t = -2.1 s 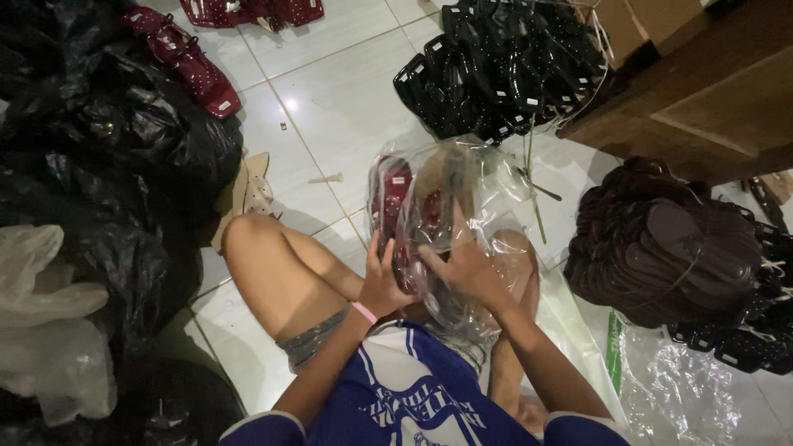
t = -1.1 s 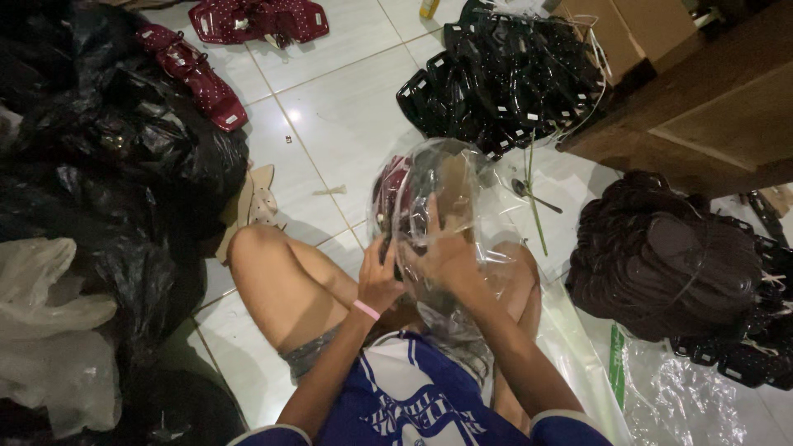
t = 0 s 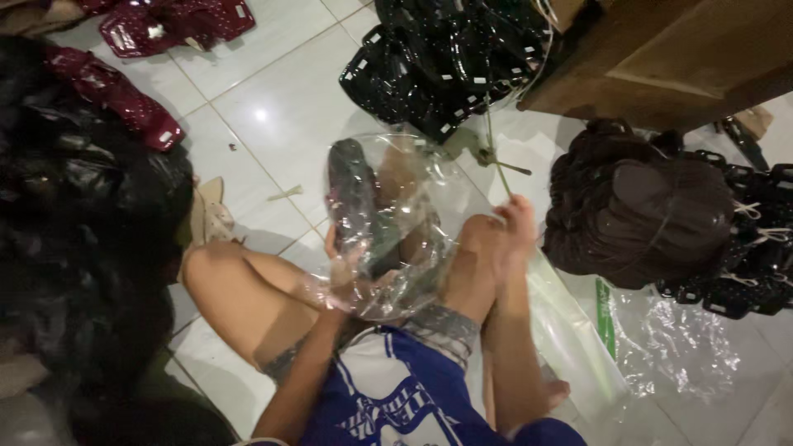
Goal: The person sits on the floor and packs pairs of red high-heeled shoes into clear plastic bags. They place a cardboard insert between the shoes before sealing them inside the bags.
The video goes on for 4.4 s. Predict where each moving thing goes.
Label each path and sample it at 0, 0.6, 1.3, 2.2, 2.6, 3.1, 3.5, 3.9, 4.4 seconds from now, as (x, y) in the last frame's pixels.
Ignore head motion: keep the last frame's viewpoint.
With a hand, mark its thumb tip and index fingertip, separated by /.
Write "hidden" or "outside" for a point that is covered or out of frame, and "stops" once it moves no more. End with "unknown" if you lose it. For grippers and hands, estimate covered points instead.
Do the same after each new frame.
clear plastic bag: (390, 223) (385, 213) (395, 201) (382, 195) (377, 203) (388, 209) (392, 216) (387, 217) (386, 219)
pair of red dotted shoes: (359, 208) (363, 200) (359, 191) (354, 194) (350, 215) (356, 208) (363, 206) (361, 200) (361, 233)
pair of red dotted shoes: hidden hidden (441, 281) (391, 193) (389, 174) (394, 182) (400, 208) stops
left hand: (394, 270)/(366, 233) (400, 266)/(369, 230) (401, 265)/(370, 220) (378, 268)/(367, 225) (359, 265)/(356, 247) (337, 206)/(324, 186) (374, 212)/(349, 183) (358, 204)/(347, 175) (366, 183)/(366, 171)
right hand: (475, 219)/(479, 204) (432, 215)/(435, 204) (463, 269)/(441, 235) (403, 205)/(414, 163) (407, 178)/(406, 150) (413, 181)/(412, 159) (422, 219)/(434, 188) (378, 256)/(416, 193) (391, 258)/(417, 200)

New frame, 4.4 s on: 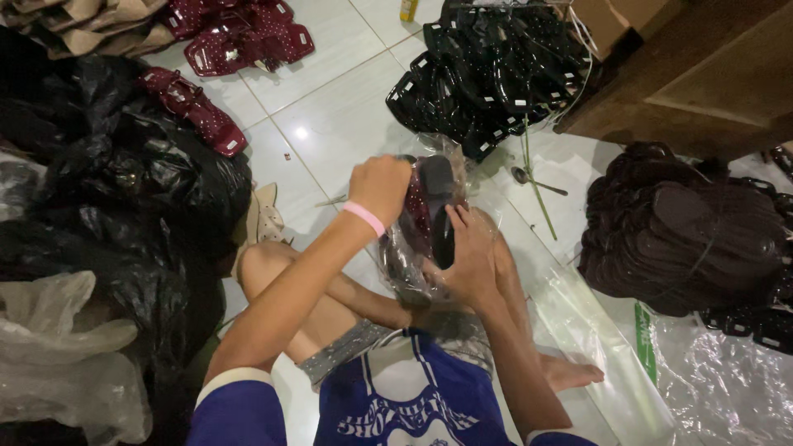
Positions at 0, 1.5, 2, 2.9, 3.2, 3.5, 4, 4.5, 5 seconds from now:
clear plastic bag: (421, 223) (421, 226) (421, 207) (429, 212) (431, 208) (435, 210) (439, 209) (441, 203) (436, 200)
pair of red dotted shoes: (396, 235) (390, 236) (396, 237) (396, 210) (397, 206) (405, 211) (409, 218) (410, 211) (404, 210)
pair of red dotted shoes: (434, 213) (444, 232) (454, 226) (442, 199) (463, 207) (463, 205) (465, 203) (457, 195) (447, 189)
left hand: (405, 188)/(406, 178) (427, 102)/(417, 109) (415, 95)/(418, 93) (402, 204)/(383, 177) (424, 222)/(401, 185) (406, 205)/(381, 178) (397, 205)/(378, 200) (401, 209)/(382, 190) (396, 203)/(381, 183)
right hand: (423, 261)/(452, 207) (451, 292)/(456, 239) (470, 274)/(469, 216) (429, 241)/(463, 194) (459, 258)/(489, 196) (456, 247)/(486, 191) (462, 235)/(494, 192) (440, 230)/(488, 185) (445, 221)/(470, 190)

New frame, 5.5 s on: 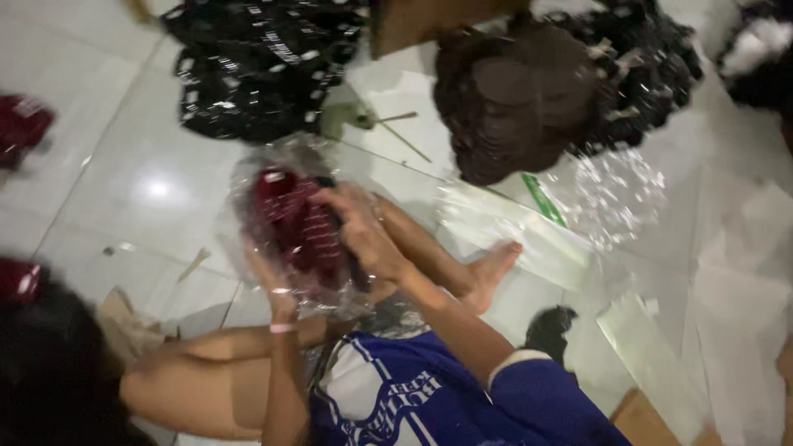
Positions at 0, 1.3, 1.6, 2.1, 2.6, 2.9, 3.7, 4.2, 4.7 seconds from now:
clear plastic bag: (301, 223) (305, 229) (289, 226) (263, 219) (312, 172) (322, 168) (339, 197) (295, 202) (288, 200)
pair of red dotted shoes: (278, 223) (288, 241) (269, 232) (239, 217) hidden hidden hidden (280, 189) (281, 197)
pair of red dotted shoes: (317, 229) (303, 237) (285, 232) (258, 239) hidden hidden hidden (284, 216) (275, 207)
brown cardboard insert: (644, 424) (644, 424) (644, 424) (644, 424) (644, 424) (644, 424) (687, 393) (698, 359) (561, 154)
left hand: (268, 244)/(245, 226) (293, 237)/(243, 218) (261, 234)/(224, 219) (481, 228)/(486, 181) (504, 190)/(501, 207) (522, 206)/(528, 228) (522, 254)/(530, 221) (459, 232)/(461, 211) (269, 209)/(259, 188)
right hand: (336, 236)/(315, 194) (325, 221)/(312, 199) (493, 225)/(491, 218) (561, 270)/(586, 259) (546, 258)/(549, 261) (583, 256)/(595, 260) (594, 406)/(616, 413) (675, 430)/(681, 426) (505, 271)/(506, 243)

